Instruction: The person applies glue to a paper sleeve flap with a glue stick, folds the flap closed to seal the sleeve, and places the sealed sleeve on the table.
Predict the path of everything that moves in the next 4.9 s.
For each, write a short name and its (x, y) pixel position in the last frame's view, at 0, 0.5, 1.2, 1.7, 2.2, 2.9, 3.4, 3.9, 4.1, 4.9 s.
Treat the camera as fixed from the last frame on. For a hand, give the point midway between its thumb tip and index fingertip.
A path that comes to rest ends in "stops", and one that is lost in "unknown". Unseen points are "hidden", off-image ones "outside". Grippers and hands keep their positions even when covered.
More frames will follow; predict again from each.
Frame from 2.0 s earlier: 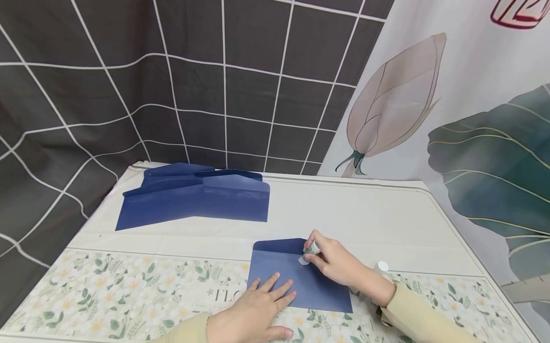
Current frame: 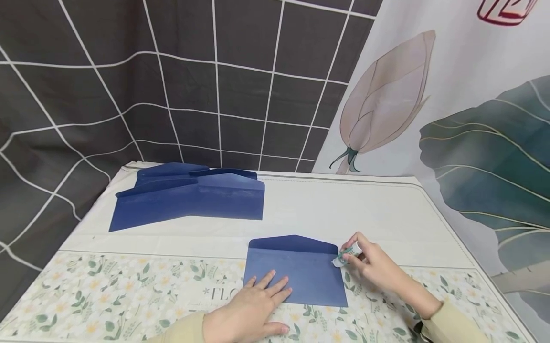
white and green glue stick: (345, 256) (348, 254) (358, 249) (348, 231) (318, 218) (306, 221) (305, 226) (300, 238) (299, 242) (298, 244)
left hand: (296, 313) (297, 309) (297, 304) (290, 302) (291, 250) (294, 252) (294, 263) (293, 280) (294, 283) (300, 284)
right hand: (349, 256) (349, 252) (364, 253) (352, 235) (324, 221) (310, 224) (308, 229) (304, 240) (303, 244) (303, 246)

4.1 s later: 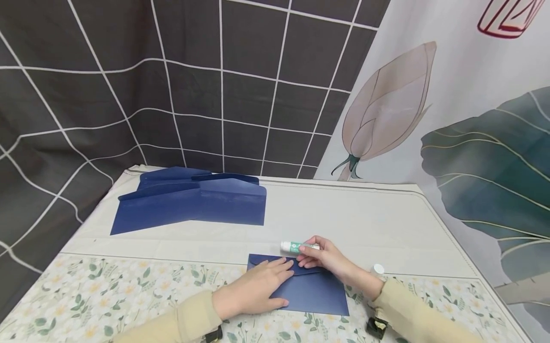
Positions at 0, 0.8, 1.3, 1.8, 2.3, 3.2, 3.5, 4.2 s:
left hand: (295, 290) (301, 290) (301, 295) (299, 298) (297, 298) (285, 291) (281, 289) (278, 286)
right hand: (304, 249) (304, 252) (304, 256) (304, 257) (304, 258) (310, 255) stops

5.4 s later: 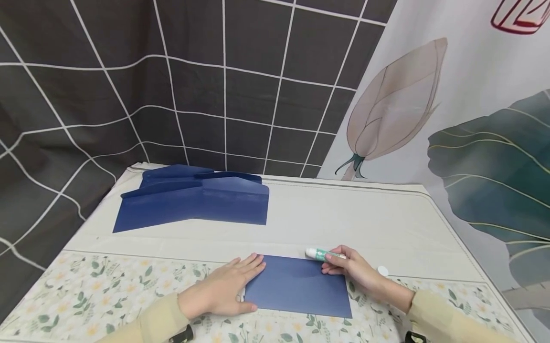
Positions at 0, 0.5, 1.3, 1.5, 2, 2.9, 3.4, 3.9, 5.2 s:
white and green glue stick: (325, 255) (328, 255) (313, 252) (311, 255) (311, 258) (319, 248) (345, 242) (362, 262) (359, 323)
blue paper envelope: (298, 285) (298, 284) (300, 285) (300, 284) (300, 284) (299, 285) (298, 285) (306, 279) (366, 229)
left hand: (266, 287) (262, 287) (307, 299) (311, 304) (310, 307) (264, 267) (261, 273) (272, 251) (329, 210)
right hand: (330, 258) (334, 257) (319, 253) (317, 256) (317, 259) (325, 249) (351, 244) (373, 265) (366, 323)

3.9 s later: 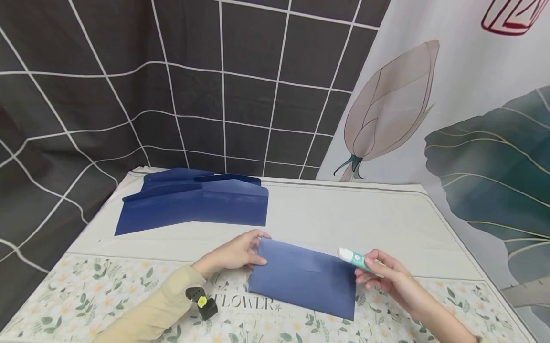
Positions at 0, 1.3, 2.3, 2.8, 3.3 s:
white and green glue stick: (360, 261) (357, 321) (349, 328) (350, 325) (352, 323)
blue paper envelope: (304, 277) (363, 228) (376, 241) stops
left hand: (272, 252) (328, 211) (340, 229) (328, 219) (260, 218)
right hand: (371, 263) (364, 321) (356, 328) (357, 324) (359, 322)

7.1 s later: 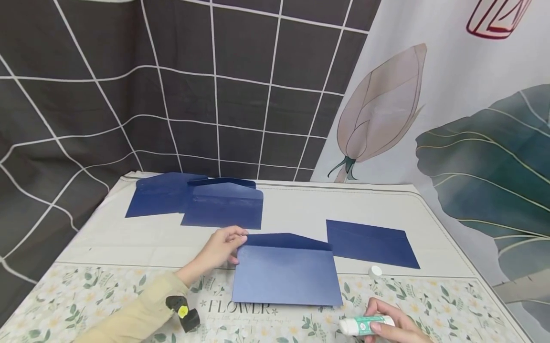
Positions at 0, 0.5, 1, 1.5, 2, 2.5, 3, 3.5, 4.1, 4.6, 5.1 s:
white and green glue stick: hidden (362, 326) (361, 326) (348, 294) (296, 269) (267, 264) (257, 267) hidden hidden hidden (284, 262)
blue paper envelope: (286, 272) (292, 292) (293, 295) (295, 296) stops
left hand: (250, 238) (258, 258) (257, 263) (267, 283) (285, 335) (285, 333) (284, 337) stops

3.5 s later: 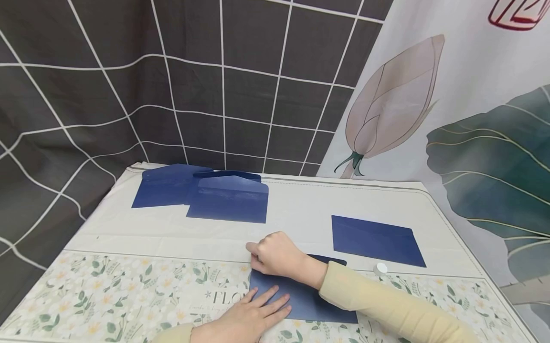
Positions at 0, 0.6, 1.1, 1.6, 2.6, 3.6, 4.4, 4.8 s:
white and green glue stick: hidden hidden hidden (289, 257) (313, 262) (340, 266) (347, 267) (349, 267)
right hand: (258, 257) (267, 256) (277, 256) (289, 257) (315, 260) (340, 268) (350, 266) (350, 271)

